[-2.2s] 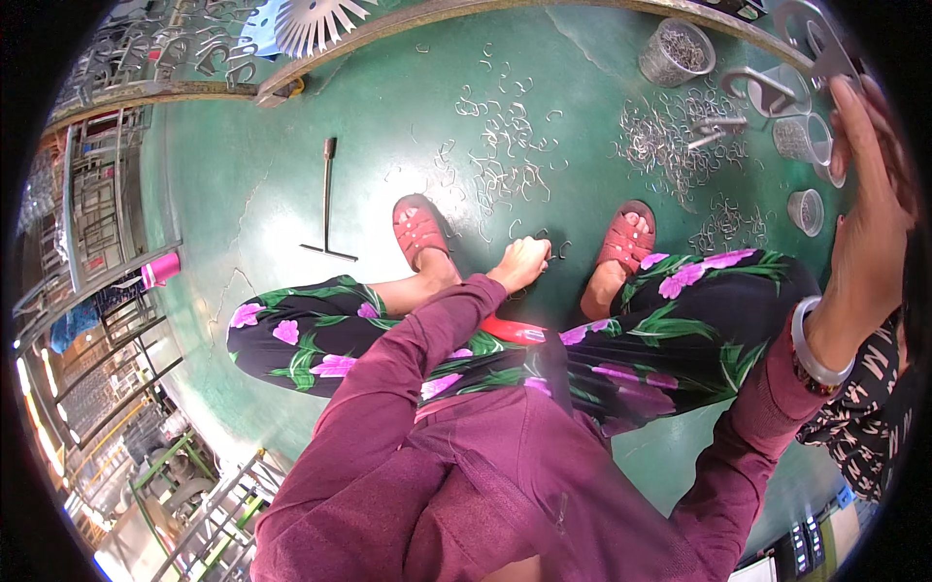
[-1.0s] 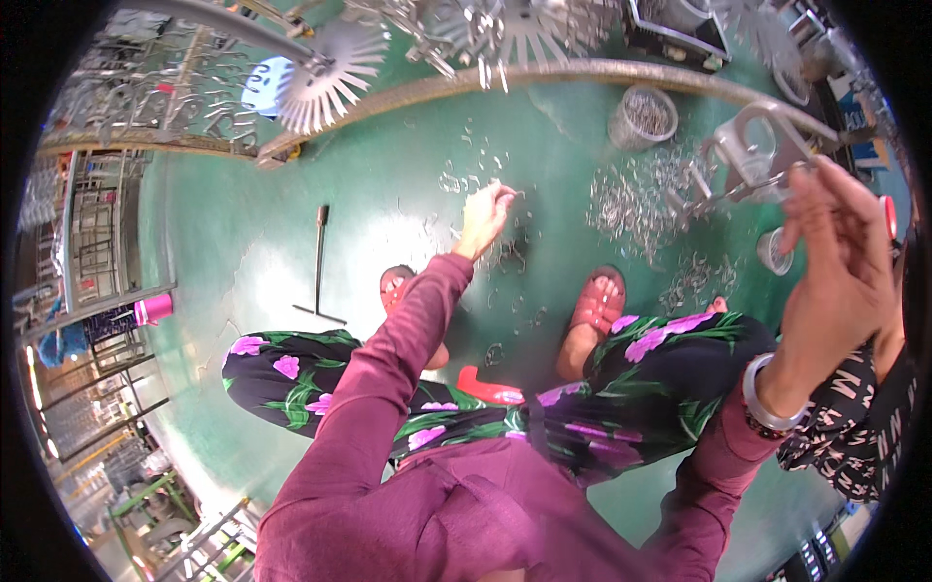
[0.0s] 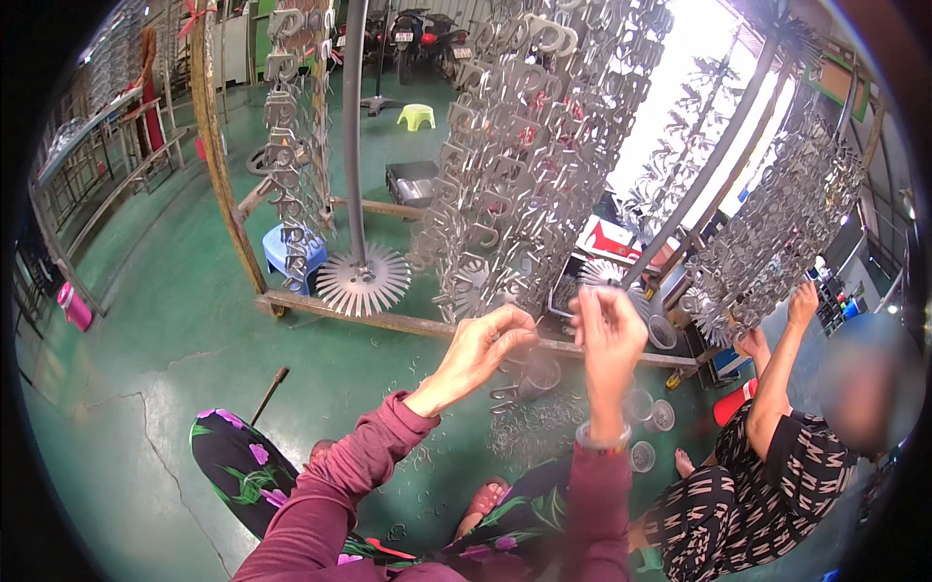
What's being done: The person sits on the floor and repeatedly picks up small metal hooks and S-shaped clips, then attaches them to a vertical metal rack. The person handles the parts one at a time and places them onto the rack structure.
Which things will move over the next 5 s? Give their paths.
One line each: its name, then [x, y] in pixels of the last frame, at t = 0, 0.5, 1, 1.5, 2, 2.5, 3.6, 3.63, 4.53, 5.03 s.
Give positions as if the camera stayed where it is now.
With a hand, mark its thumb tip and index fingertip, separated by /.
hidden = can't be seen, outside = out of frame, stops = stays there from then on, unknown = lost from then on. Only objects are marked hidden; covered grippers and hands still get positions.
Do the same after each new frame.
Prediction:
chain of linked flat metal brackets: [536, 364] [533, 318] [537, 305] [531, 317] [541, 311] [534, 310] [540, 302] [538, 303] [518, 317] [530, 308]
left hand: [528, 334]/[529, 331] [520, 282]/[519, 276] [543, 259]/[542, 253] [551, 263]/[550, 259] [561, 260]/[555, 255] [562, 261]/[558, 253] [389, 294]/[393, 283] [389, 295]/[392, 285] [421, 451]/[422, 448] [426, 449]/[427, 446]
right hand: [580, 293]/[581, 294] [550, 220]/[568, 227] [566, 242]/[586, 247] [584, 259]/[603, 265] [525, 360]/[533, 348] [515, 358]/[523, 351] [529, 331]/[539, 332] [528, 332]/[538, 333] [525, 325]/[539, 324] [524, 324]/[535, 322]

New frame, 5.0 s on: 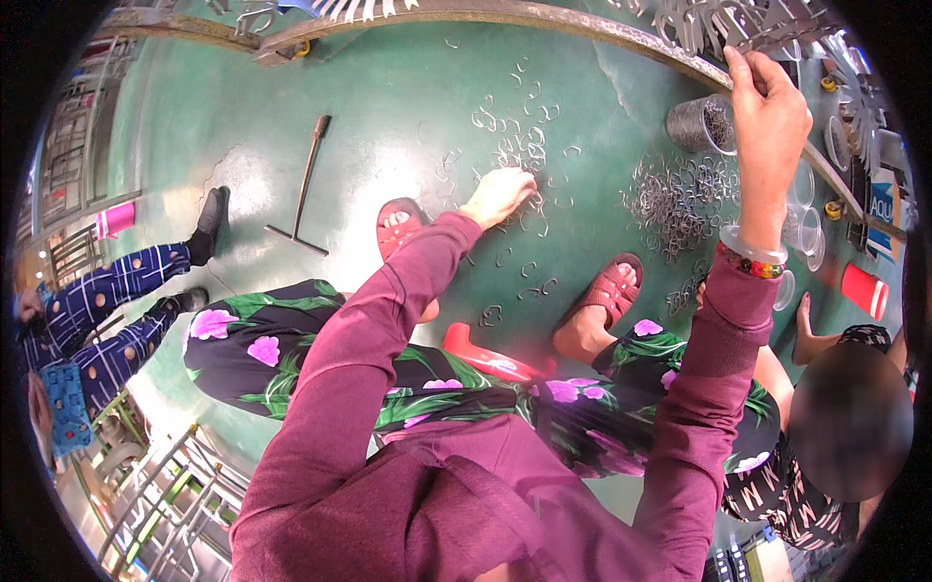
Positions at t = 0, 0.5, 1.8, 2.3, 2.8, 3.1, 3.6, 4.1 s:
chain of linked flat metal brackets: [743, 29] [744, 39] [777, 79] [740, 27] [699, 13] [699, 18] [700, 30] [695, 33]
small curved metal hook: [533, 186] [594, 166] [725, 127] hidden hidden hidden hidden hidden
left hand: [529, 195]/[531, 189] [584, 167]/[585, 168] [731, 141]/[736, 137] [664, 75]/[676, 77] [655, 21]/[663, 34] [647, 23]/[663, 33] [662, 35]/[672, 33] [654, 35]/[665, 36]
right hand: [730, 51]/[745, 56] [733, 69]/[742, 75] [750, 136]/[761, 130] [722, 75]/[731, 87] [710, 47]/[714, 47] [708, 48]/[720, 57] [718, 62]/[725, 72] [709, 53]/[716, 66]

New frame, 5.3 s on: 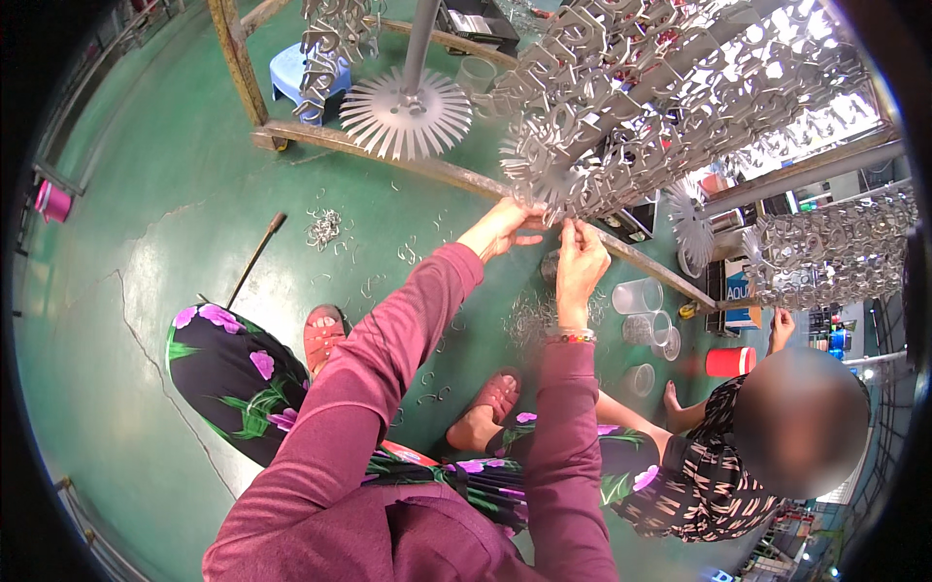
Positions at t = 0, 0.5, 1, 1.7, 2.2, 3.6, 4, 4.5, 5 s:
left hand: [542, 205]/[546, 210] [548, 208]/[554, 212] [532, 192]/[537, 195] [531, 204]/[532, 196] [533, 206]/[532, 197] [534, 211]/[532, 203] [550, 250]/[548, 241] [671, 173]/[664, 167] [673, 171]/[663, 158]
right hand: [567, 223]/[571, 223] [565, 224]/[567, 228] [564, 224]/[570, 226] [563, 222]/[567, 227] [564, 218]/[569, 222] [574, 229]/[580, 234] [564, 227]/[572, 229] [565, 237]/[570, 239] [628, 239]/[635, 239]

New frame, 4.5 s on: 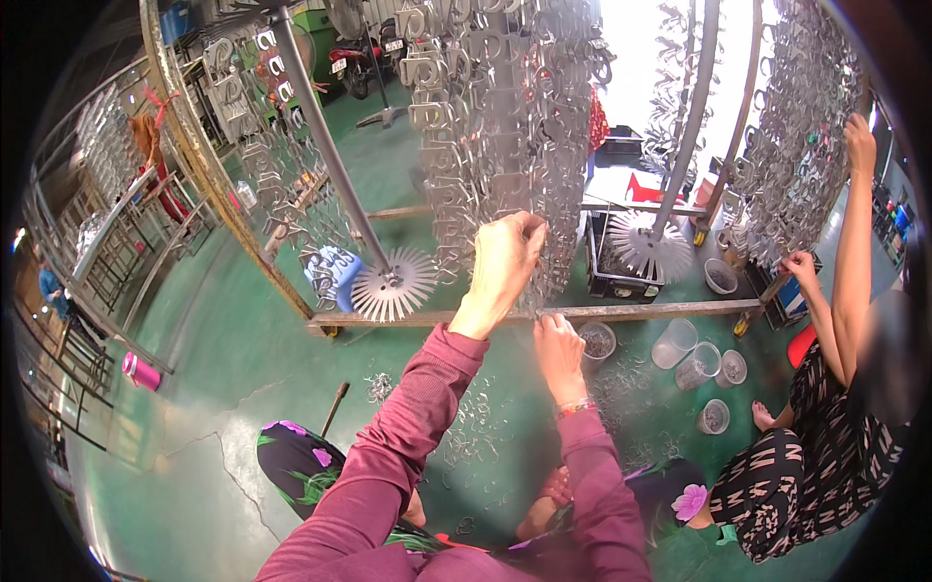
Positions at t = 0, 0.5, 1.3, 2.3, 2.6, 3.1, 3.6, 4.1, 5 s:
chain of linked flat metal brackets: [536, 276] [526, 277] [518, 319] [570, 357] [578, 369] [580, 359] [569, 368] [559, 391] [568, 284]
small curved metal hook: hidden hidden hidden hidden hidden [482, 487] [514, 417] [558, 363] hidden
left hand: [542, 231]/[539, 230] [537, 230]/[530, 225] [535, 259]/[528, 252] [498, 436]/[497, 434] [491, 485]/[490, 486] [483, 491]/[479, 488] [507, 421]/[510, 422] [553, 372]/[551, 363] [538, 298]/[541, 292]
right hand: [538, 325]/[544, 325] [561, 300]/[574, 296] [568, 254]/[582, 258] [590, 361]/[592, 341] [606, 356]/[608, 334] [605, 353]/[608, 331] [596, 369]/[594, 359] [570, 375]/[566, 367] [550, 198]/[582, 199]

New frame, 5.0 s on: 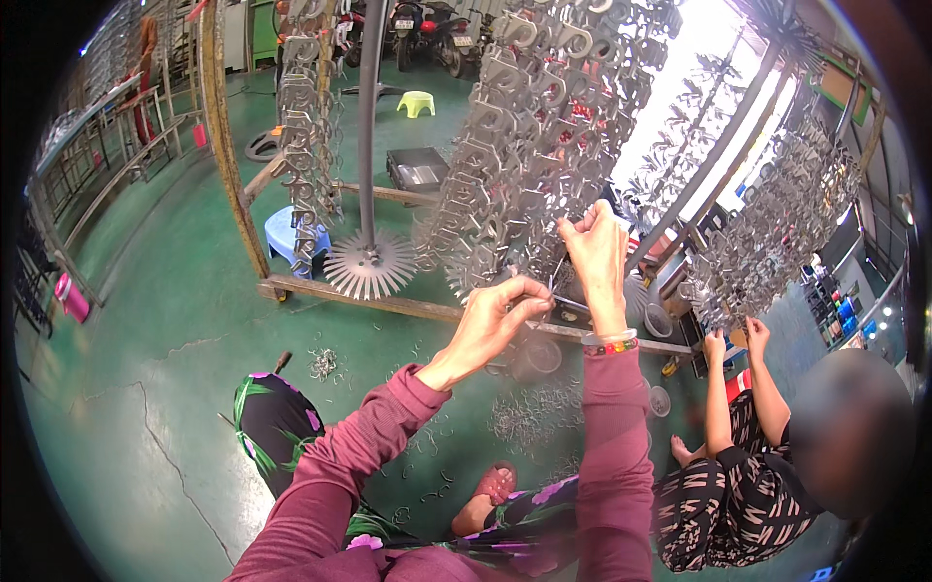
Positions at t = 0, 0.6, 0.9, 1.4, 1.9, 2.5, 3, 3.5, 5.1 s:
chain of linked flat metal brackets: [556, 298] [549, 297] [541, 305] [540, 319] [536, 300] [535, 300] [530, 281] [524, 285] [518, 303]
left hand: [541, 305]/[541, 300] [554, 254]/[553, 249] [556, 256]/[555, 252] [556, 266]/[554, 262] [561, 256]/[561, 246] [566, 262]/[565, 247] [441, 293]/[445, 276] [352, 333]/[351, 328] [420, 431]/[425, 412]
right hand: [559, 222]/[586, 230] [572, 230]/[587, 237] [571, 248]/[579, 251] [582, 256]/[589, 255] [522, 343]/[537, 330] [527, 336]/[531, 333] [512, 307]/[518, 304] [526, 303]/[535, 299] [530, 314]/[535, 309]

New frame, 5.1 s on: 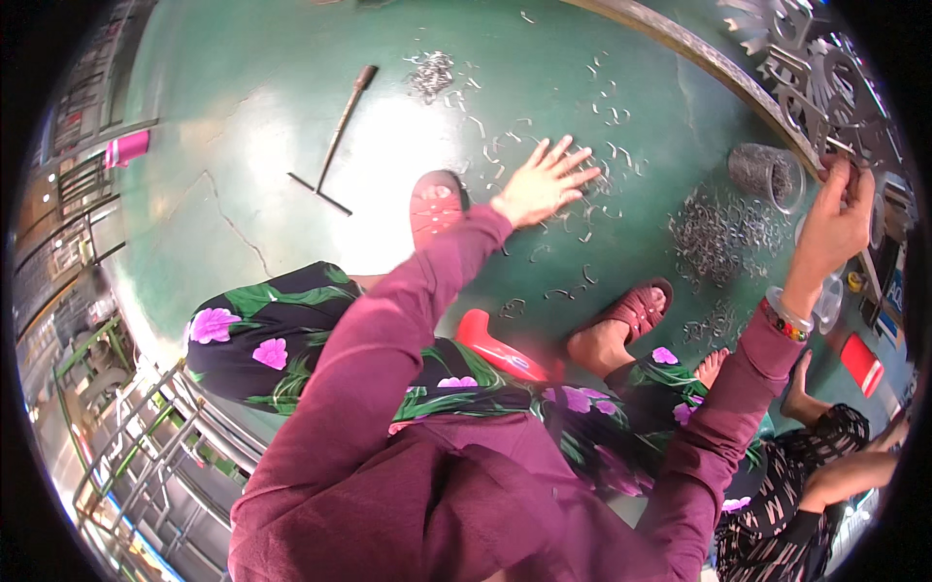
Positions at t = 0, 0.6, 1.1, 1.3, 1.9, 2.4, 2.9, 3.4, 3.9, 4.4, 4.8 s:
chain of linked flat metal brackets: [824, 116] [833, 126] [833, 133] [834, 130] [835, 133] [852, 132] [843, 110] [835, 131] [839, 112] [857, 152] [852, 152]
small curved metal hook: hidden hidden hidden hidden hidden hidden hidden hidden [461, 80] [670, 127] [691, 169]
left hand: [577, 191]/[593, 165] [524, 170]/[505, 140] [521, 168]/[517, 146] [451, 116]/[447, 113] [445, 99]/[443, 101] [612, 148]/[612, 144] [542, 136]/[541, 132] [469, 99]/[462, 98] [467, 88]/[469, 86] [661, 133]/[660, 138] [680, 171]/[680, 170]
right hand: [838, 159]/[843, 152] [839, 161]/[847, 152] [839, 163]/[843, 156] [836, 167]/[843, 161] [829, 170]/[838, 159] [836, 162]/[841, 163] [826, 143]/[832, 144] [834, 168]/[838, 167] [831, 153]/[836, 151] [839, 180]/[843, 183] [829, 177]/[835, 180]

